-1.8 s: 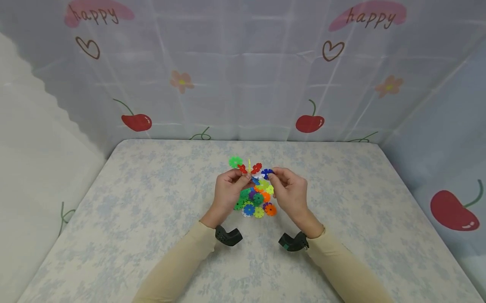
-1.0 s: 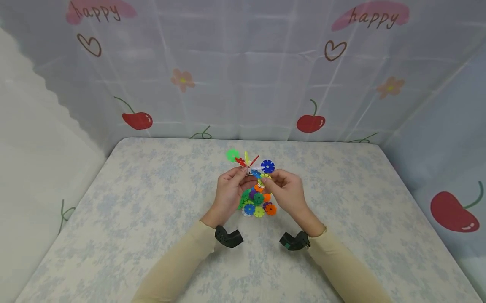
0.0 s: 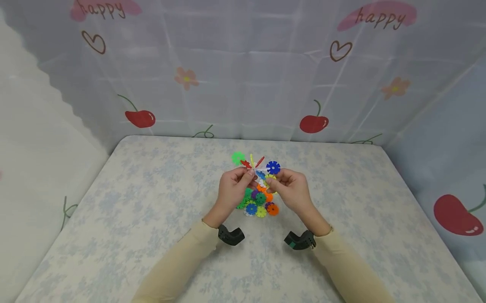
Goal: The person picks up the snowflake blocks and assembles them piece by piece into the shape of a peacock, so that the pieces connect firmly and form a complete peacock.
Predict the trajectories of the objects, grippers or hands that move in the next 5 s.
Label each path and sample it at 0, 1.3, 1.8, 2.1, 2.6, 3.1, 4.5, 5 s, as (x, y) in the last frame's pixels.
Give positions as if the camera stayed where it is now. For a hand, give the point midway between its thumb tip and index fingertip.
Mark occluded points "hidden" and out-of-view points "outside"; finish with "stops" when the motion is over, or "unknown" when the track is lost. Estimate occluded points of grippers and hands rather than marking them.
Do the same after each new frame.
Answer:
multicolored snowflake block assembly: (256, 169) (255, 170) (254, 168) (256, 170) (263, 173) (262, 176) (257, 173) (263, 177)
yellow snowflake block: (273, 189) (273, 189) (273, 189) (275, 192) (282, 171) (277, 174) (272, 169) (276, 178)
right hand: (271, 184) (279, 168) (276, 189) (280, 191) (288, 171) (283, 174) (262, 202) (283, 180)

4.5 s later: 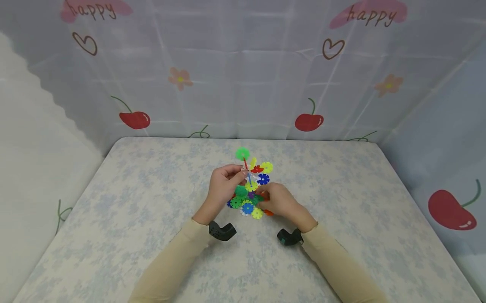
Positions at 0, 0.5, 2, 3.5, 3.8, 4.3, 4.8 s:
multicolored snowflake block assembly: (253, 172) (259, 177) (259, 186) (247, 166) (247, 166) (250, 170) (242, 161)
yellow snowflake block: (267, 167) (272, 177) (270, 192) (260, 163) (259, 162) (262, 169) (247, 149)
green snowflake block: (257, 199) hidden (272, 178) (251, 151) (250, 150) (256, 155) (232, 148)
orange snowflake block: (265, 197) (265, 197) (265, 197) (265, 196) (266, 199) (275, 175) (276, 173)
left hand: (249, 172) (254, 177) (257, 184) (243, 168) (243, 167) (245, 168) (241, 168)
right hand: (258, 201) (279, 179) (277, 178) (263, 200) (266, 200) (279, 176) (279, 171)

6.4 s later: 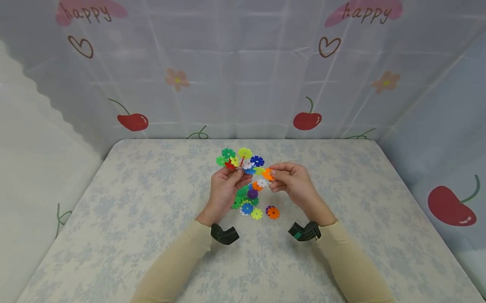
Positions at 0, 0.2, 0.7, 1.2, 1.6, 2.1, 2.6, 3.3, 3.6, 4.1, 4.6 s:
multicolored snowflake block assembly: (243, 163) (243, 164) (242, 162) (237, 159) (232, 156) (231, 156) (243, 162) (251, 168) (253, 169) (248, 165) (238, 160)
yellow snowflake block: (245, 154) (244, 155) (243, 152) (237, 147) (230, 144) (231, 144) (248, 152) (259, 160) (261, 162) (254, 156) (242, 150)
green snowflake block: (228, 154) (228, 155) (227, 153) (222, 150) (216, 148) (215, 147) (231, 150) (241, 156) (244, 158) (236, 153) (226, 149)
orange snowflake block: (268, 174) (268, 173) (267, 175) (262, 173) (256, 169) (255, 167) (263, 177) (266, 181) (265, 182) (266, 179) (261, 174)
orange snowflake block: (273, 213) (273, 213) (273, 213) (273, 213) (273, 213) (272, 210) (276, 173) (271, 179) (270, 180) (269, 174) (262, 167)
left hand: (246, 169) (246, 170) (246, 169) (237, 166) (231, 163) (231, 161) (243, 165) (249, 169) (251, 171) (246, 168) (239, 165)
right hand: (272, 171) (272, 169) (270, 170) (267, 172) (273, 200) (276, 213) (277, 171) (273, 173) (273, 174) (276, 168) (271, 214)

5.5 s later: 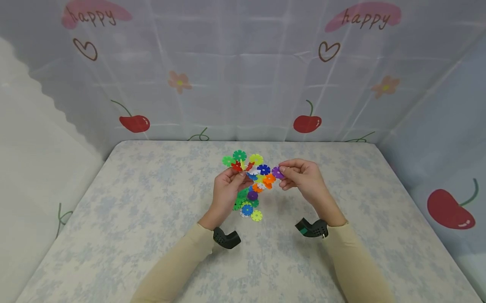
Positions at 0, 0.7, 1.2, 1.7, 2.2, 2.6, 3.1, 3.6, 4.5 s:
multicolored snowflake block assembly: (250, 168) (253, 171) (254, 173) (236, 158) (238, 160) (245, 165) (254, 175) (253, 175) (236, 158)
yellow snowflake block: (256, 160) (262, 163) (262, 165) (236, 147) (239, 148) (249, 153) (264, 166) (262, 166) (234, 147)
green snowflake block: (239, 156) (245, 159) (246, 163) (220, 148) (223, 149) (234, 151) (251, 157) (250, 158) (219, 152)
orange snowflake block: (267, 183) (266, 184) (267, 184) (259, 172) (261, 175) (262, 185) (263, 202) (262, 201) (261, 167)
orange snowflake block: (270, 178) (271, 180) (271, 180) (260, 166) (261, 168) (265, 178) (267, 196) (267, 195) (259, 160)
purple snowflake block: (278, 173) (277, 173) (275, 173) (257, 152) (259, 153) (268, 164) (276, 185) (273, 185) (256, 148)
light blue snowflake block: (247, 210) (247, 210) (247, 210) (247, 210) (254, 213) (280, 178) (276, 176) (272, 177) (248, 145)
left hand: (249, 173) (250, 176) (252, 177) (238, 167) (236, 168) (242, 171) (251, 179) (250, 178) (237, 168)

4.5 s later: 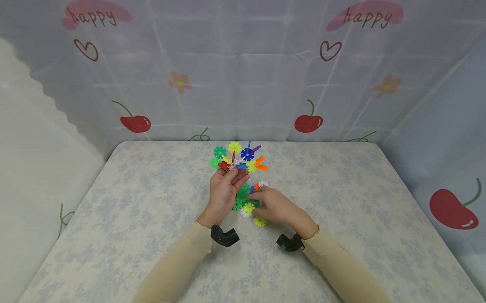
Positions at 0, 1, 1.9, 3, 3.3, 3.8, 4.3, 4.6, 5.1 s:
multicolored snowflake block assembly: (237, 158) (239, 160) (252, 167) (253, 169) (252, 167) (246, 162) (252, 166) (257, 168) (266, 164)
yellow snowflake block: (235, 147) (238, 149) (256, 156) (258, 159) (256, 157) (245, 149) (251, 155) (252, 159) (261, 153)
green snowflake block: (219, 152) (223, 153) (240, 155) (243, 157) (240, 156) (229, 152) (235, 160) (237, 167) (247, 163)
orange snowflake block: (262, 167) (264, 170) (272, 186) (273, 194) (272, 188) (270, 175) (279, 175) (284, 174) (292, 165)
orange snowflake block: (260, 160) (262, 162) (274, 180) (275, 185) (273, 182) (269, 168) (277, 170) (282, 168) (289, 159)
purple snowflake block: (257, 148) (259, 151) (274, 162) (275, 164) (274, 162) (267, 152) (274, 155) (275, 155) (282, 147)
light blue snowflake block: (249, 145) (253, 146) (269, 156) (269, 158) (269, 156) (260, 147) (267, 150) (266, 152) (274, 146)
purple snowflake block: (252, 192) (270, 187) (276, 170) (276, 173) (275, 170) (268, 160) (277, 163) (280, 162) (286, 154)
left hand: (238, 168) (239, 169) (251, 175) (251, 180) (249, 177) (243, 170) (254, 175) (260, 179) (252, 172)
right hand: (254, 203) (273, 191) (281, 172) (277, 176) (276, 174) (276, 171) (260, 177) (261, 176) (268, 175)

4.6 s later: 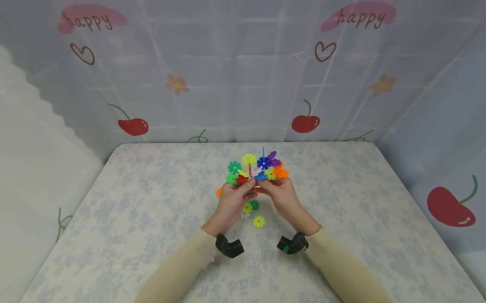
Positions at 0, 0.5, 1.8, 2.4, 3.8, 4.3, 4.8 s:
multicolored snowflake block assembly: (254, 169) (263, 165) (265, 164) (258, 171) (255, 175) (256, 174) hidden
yellow snowflake block: (249, 160) (258, 154) (258, 156) (248, 163) (241, 172) (243, 167) hidden
green snowflake block: (235, 167) (244, 164) (248, 170) (244, 180) (244, 191) hidden hidden
orange snowflake block: (281, 174) (289, 165) (292, 157) (280, 155) (273, 155) (279, 156) hidden
orange snowflake block: (279, 168) (286, 159) (287, 152) (273, 151) (265, 153) (270, 153) hidden
purple snowflake block: (272, 156) (278, 147) (276, 144) (260, 147) (251, 151) (254, 148) hidden
light blue snowflake block: (263, 152) (270, 146) (267, 145) (252, 149) (244, 156) (246, 153) hidden
purple snowflake block: (276, 162) (282, 154) (282, 148) (267, 149) (259, 152) (262, 151) hidden
green snowflake block: hidden hidden (240, 184) (235, 166) (237, 163) hidden hidden
left hand: (257, 180) (250, 173) (240, 183) (232, 164) (243, 168) (245, 172) unknown
right hand: (258, 176) (265, 175) (268, 174) (266, 179) (264, 182) (262, 183) unknown

